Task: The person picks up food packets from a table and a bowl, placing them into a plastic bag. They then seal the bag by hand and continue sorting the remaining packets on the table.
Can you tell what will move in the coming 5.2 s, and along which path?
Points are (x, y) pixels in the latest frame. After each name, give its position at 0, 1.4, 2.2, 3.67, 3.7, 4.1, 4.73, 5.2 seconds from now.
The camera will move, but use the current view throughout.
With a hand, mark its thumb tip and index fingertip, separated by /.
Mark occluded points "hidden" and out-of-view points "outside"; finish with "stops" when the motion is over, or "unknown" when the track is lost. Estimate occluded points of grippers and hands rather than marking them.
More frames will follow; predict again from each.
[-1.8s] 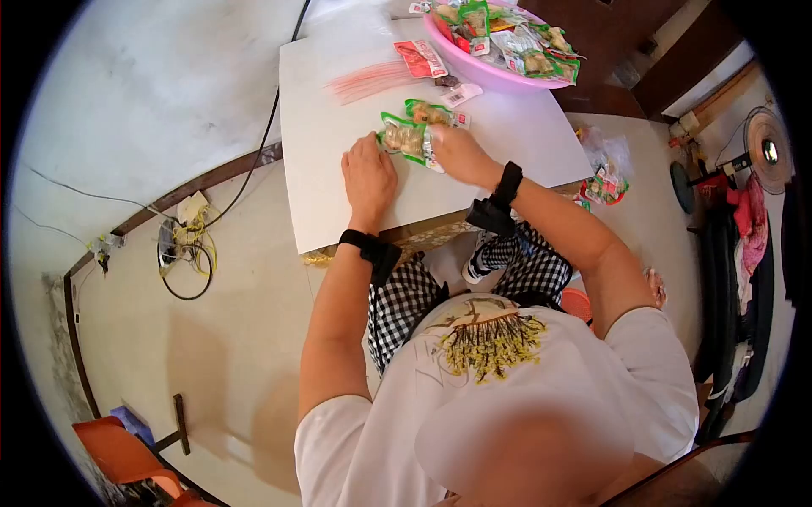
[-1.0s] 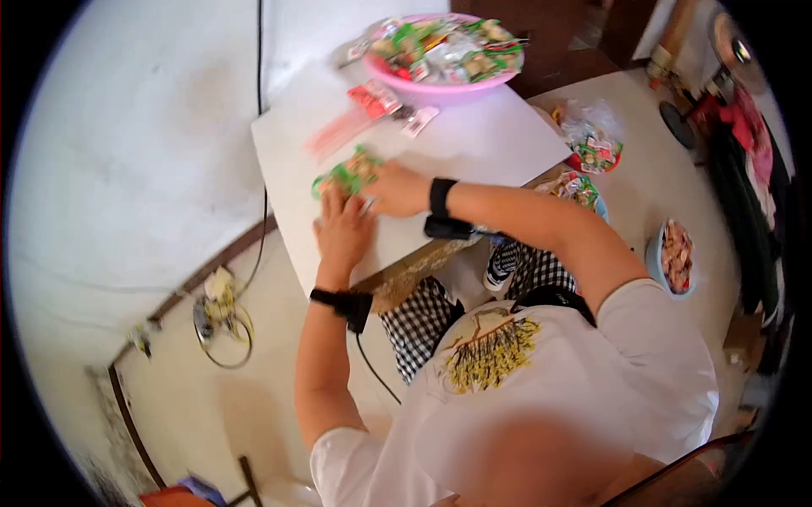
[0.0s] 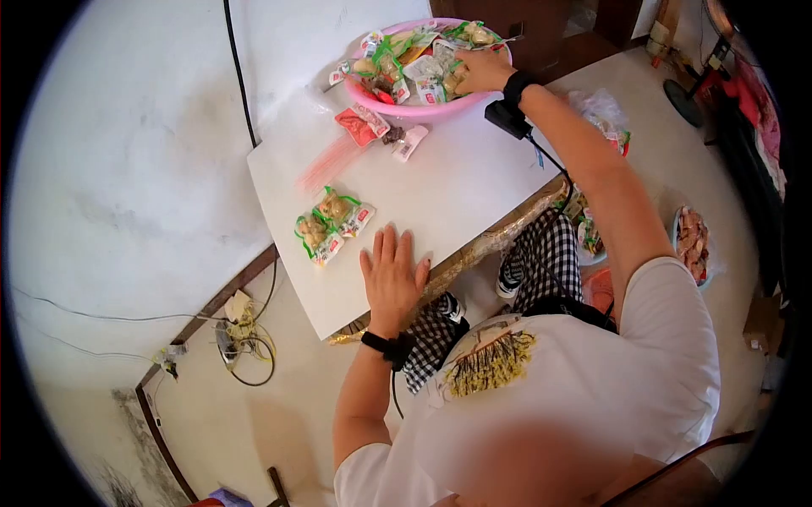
small green food packet: (454, 79) (361, 182) stops
large green food packet: (475, 73) (475, 73) (472, 84) (399, 217) (397, 215) (336, 196) (324, 213) (324, 213)
left hand: (424, 260)/(405, 236) (421, 258)/(402, 234) (422, 259)/(403, 237) (363, 251)/(368, 250) (366, 253)/(368, 252) (383, 264)/(379, 263) stops
right hand: (460, 89)/(460, 62) (385, 185)/(365, 162) (485, 54)/(473, 58) (409, 221)/(394, 215) (406, 219)/(392, 213) (340, 200)/(335, 194) (345, 147)/(347, 143) (323, 152)/(317, 146)

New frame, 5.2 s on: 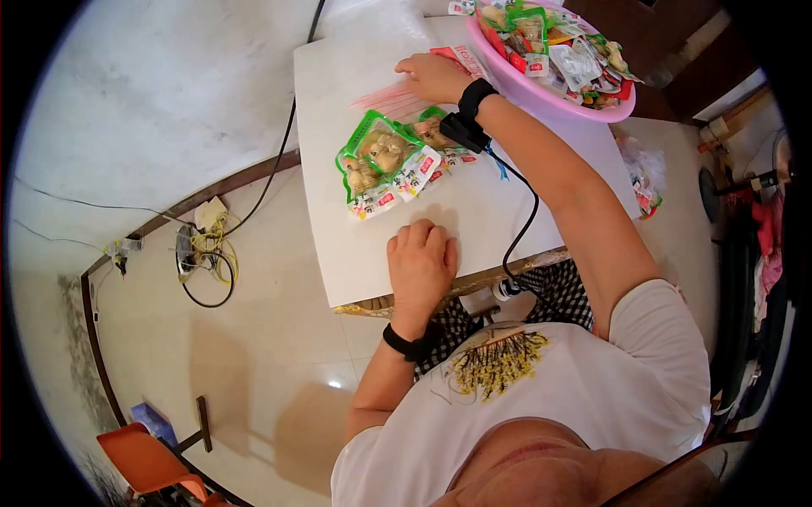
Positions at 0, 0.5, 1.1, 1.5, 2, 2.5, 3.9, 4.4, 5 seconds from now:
large green food packet: (392, 153) (392, 153) (392, 153) (392, 153) (392, 153) (392, 153) (392, 153) (392, 155) (492, 258)
clear plastic zip bag: (387, 57) (381, 54) (415, 34) (563, 210) (560, 254) (566, 254) (556, 209) (555, 218) (588, 236)
left hand: (450, 242)/(443, 238) (449, 244)/(443, 237) (448, 245)/(441, 240) (478, 242)/(472, 238) (500, 245)/(498, 247) (487, 248)/(481, 242) (70, 279)/(66, 280) (381, 156)/(348, 142) (459, 211)/(462, 197)
right hand: (407, 81)/(399, 71) (395, 69)/(399, 70) (449, 28)/(452, 32) (534, 217)/(538, 215) (523, 258)/(524, 259) (540, 243)/(541, 242) (548, 241)/(552, 240) (541, 250)/(545, 249) (550, 249)/(551, 247)

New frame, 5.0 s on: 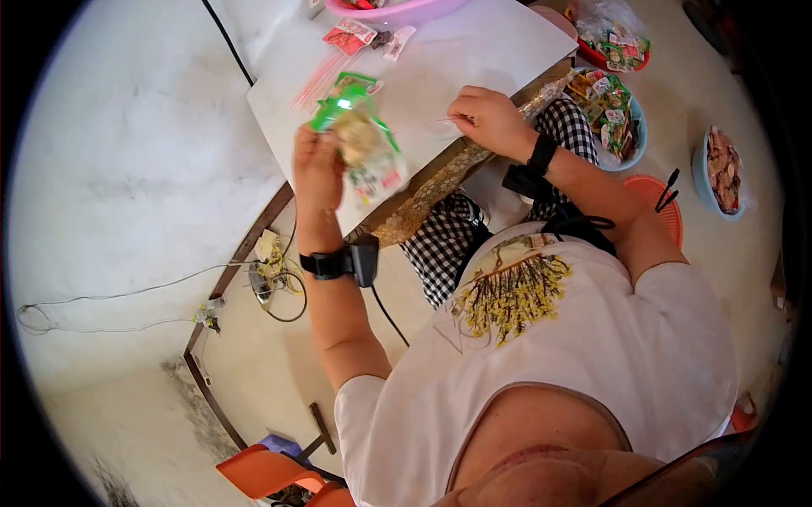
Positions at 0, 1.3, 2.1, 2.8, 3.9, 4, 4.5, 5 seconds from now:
small green food packet: (357, 86) (357, 86) (357, 86) (357, 86) (357, 86) (357, 86) (348, 85) (379, 153)
large green food packet: (362, 146) (423, 123) (432, 113) (423, 89) (414, 72) stops
clear plastic zip bag: (435, 81) (444, 86) (453, 81) (450, 79) (431, 85) stops
left hand: (330, 130)/(329, 120) (419, 164)/(418, 149) (438, 146)/(424, 129) (443, 128)/(429, 110) (412, 114)/(407, 104) (385, 108)/(381, 97) (353, 91)/(352, 87) (368, 185)/(372, 170)
right hand: (457, 117)/(457, 115) (462, 134)/(457, 133) (484, 122)/(479, 120) (480, 129)/(476, 127) (483, 130)/(476, 126) (481, 130)/(476, 126) (477, 131)/(478, 126) (473, 122)/(478, 118)

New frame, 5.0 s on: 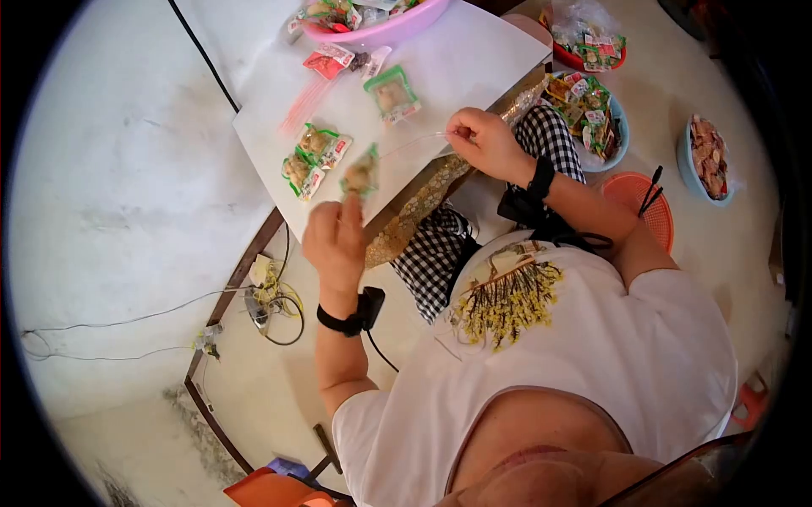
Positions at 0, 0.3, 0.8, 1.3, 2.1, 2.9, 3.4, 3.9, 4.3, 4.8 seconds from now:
small green food packet: (302, 175) (302, 175) (302, 175) (302, 175) (302, 175) (302, 175) (302, 175) (295, 172) (298, 164) (411, 209)
small green food packet: (360, 176) (418, 174) (431, 121) (433, 107) (438, 109) (445, 65) (439, 77) stops
large green food packet: (393, 95) (393, 95) (393, 95) (393, 95) (393, 95) (394, 74) (402, 81) stops
clear plastic zip bag: (410, 104) (407, 102) (413, 94) (418, 86) (426, 87) (428, 85) (421, 99) (415, 109) (422, 112) (418, 103)
left hand: (352, 208)/(355, 193) (410, 195)/(416, 182) (432, 140)/(432, 128) (441, 135)/(437, 129) (434, 140)/(427, 110) (440, 91)/(431, 63) (440, 119)/(428, 97) (311, 173)/(291, 186) (306, 176)/(292, 179) (391, 224)/(394, 210)
right hand: (450, 138)/(455, 133) (447, 134)/(451, 131) (455, 129)/(456, 126) (462, 122)/(463, 120) (460, 121)/(460, 121) (468, 130)/(472, 128) (470, 141)/(471, 134) (464, 154)/(462, 148) (471, 157)/(473, 151) (450, 142)/(452, 137)

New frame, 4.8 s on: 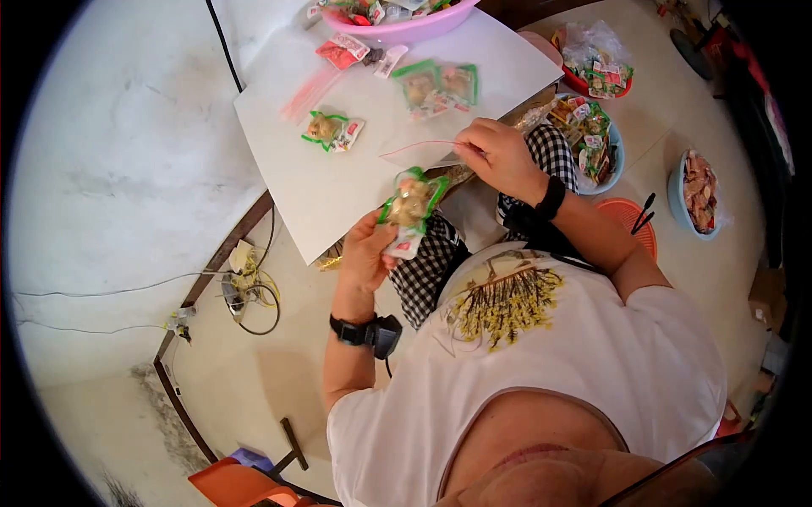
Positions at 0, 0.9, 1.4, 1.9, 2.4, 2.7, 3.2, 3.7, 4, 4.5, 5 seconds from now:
small green food packet: (411, 210) (425, 85) (410, 82) (410, 82) (410, 82) (410, 82) (410, 82) (410, 82) (410, 82) (410, 82) hidden
small green food packet: (331, 131) (331, 131) (331, 131) (330, 113) (345, 184) (416, 176) (450, 88) (448, 81) (444, 74) (442, 80) hidden
clear plastic zip bag: (434, 106) (436, 100) (425, 105) (426, 106) (428, 97) (429, 99) (434, 96) (432, 98) (431, 96) (431, 103) (426, 89)
left hand: (390, 223)/(394, 209) (423, 110)/(424, 99) (390, 159)/(394, 162) (340, 128)/(321, 132) (334, 196)/(335, 185) (394, 190)/(401, 178) (440, 112)/(432, 96) (451, 121)/(439, 101) (454, 114)/(440, 88) (397, 172)/(407, 156) (378, 128)/(374, 124)
right hand: (460, 149)/(463, 144) (457, 160)/(455, 155) (458, 158)/(457, 153) (462, 160)/(462, 155) (468, 141)/(467, 139) (464, 148)/(458, 141) (464, 151)/(456, 142) (470, 150)/(463, 143) (472, 148)/(466, 140) (477, 163)/(475, 155) (486, 98)/(489, 91)

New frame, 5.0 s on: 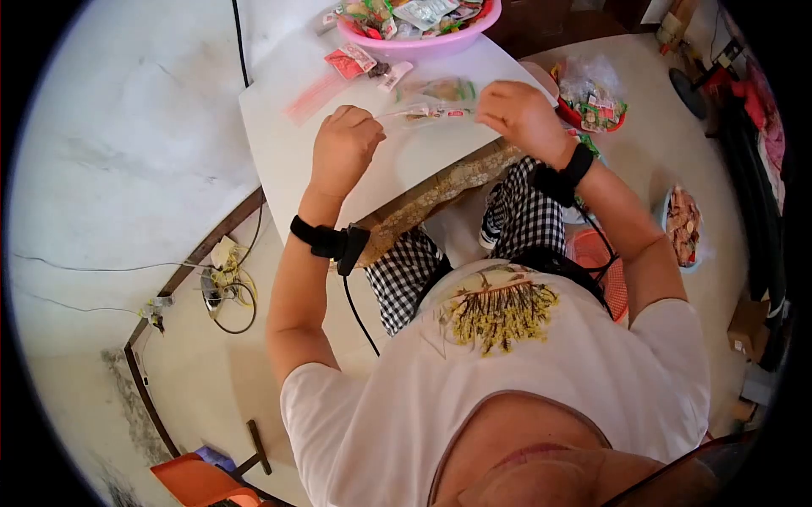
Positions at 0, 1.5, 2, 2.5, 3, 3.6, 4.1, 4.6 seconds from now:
clear plastic zip bag: (430, 105) (393, 118) (392, 116) (395, 118) (397, 119) (386, 120) (386, 118) (391, 130)
left hand: (380, 137)/(377, 133) (323, 113)/(322, 103) (317, 110)/(318, 115) (355, 82)/(348, 68) (376, 95)/(369, 91) (311, 122)/(309, 118) (299, 102)/(303, 107) (317, 96)/(317, 100)
right hand: (484, 120)/(487, 113) (446, 63)/(455, 56) (435, 53)/(429, 58) (420, 54)/(406, 60) (421, 56)/(415, 67) (425, 53)/(417, 60) (438, 48)/(429, 50) (376, 95)/(377, 81)

